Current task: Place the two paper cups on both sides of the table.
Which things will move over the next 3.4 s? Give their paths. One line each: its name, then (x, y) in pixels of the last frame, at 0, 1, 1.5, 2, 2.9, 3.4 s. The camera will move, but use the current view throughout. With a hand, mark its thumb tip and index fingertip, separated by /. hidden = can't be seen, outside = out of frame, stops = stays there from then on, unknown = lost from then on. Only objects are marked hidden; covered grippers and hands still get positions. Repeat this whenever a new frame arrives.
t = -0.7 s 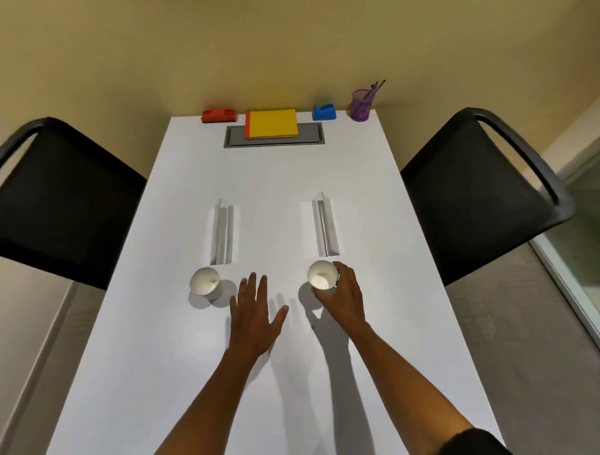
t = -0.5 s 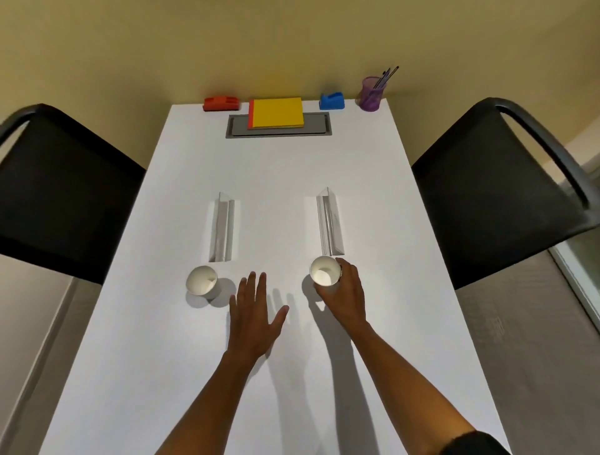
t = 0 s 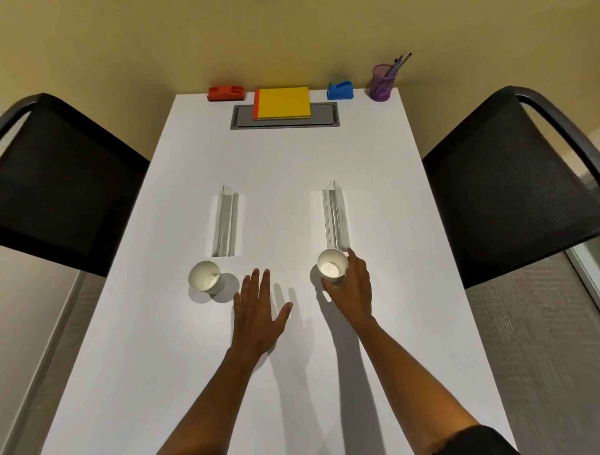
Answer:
white paper cup: (333, 265) (332, 266) (332, 266) (332, 266) (341, 275) (343, 280)
left hand: (289, 302)/(265, 270) (240, 409)/(210, 351) (220, 349)/(187, 331) (235, 302)/(203, 293) (232, 288)/(215, 300) (235, 295)/(212, 299)
right hand: (321, 279)/(346, 250) (293, 375)/(342, 334) (308, 332)/(349, 307) (312, 291)/(338, 274) (324, 287)/(344, 280) (325, 294)/(346, 286)

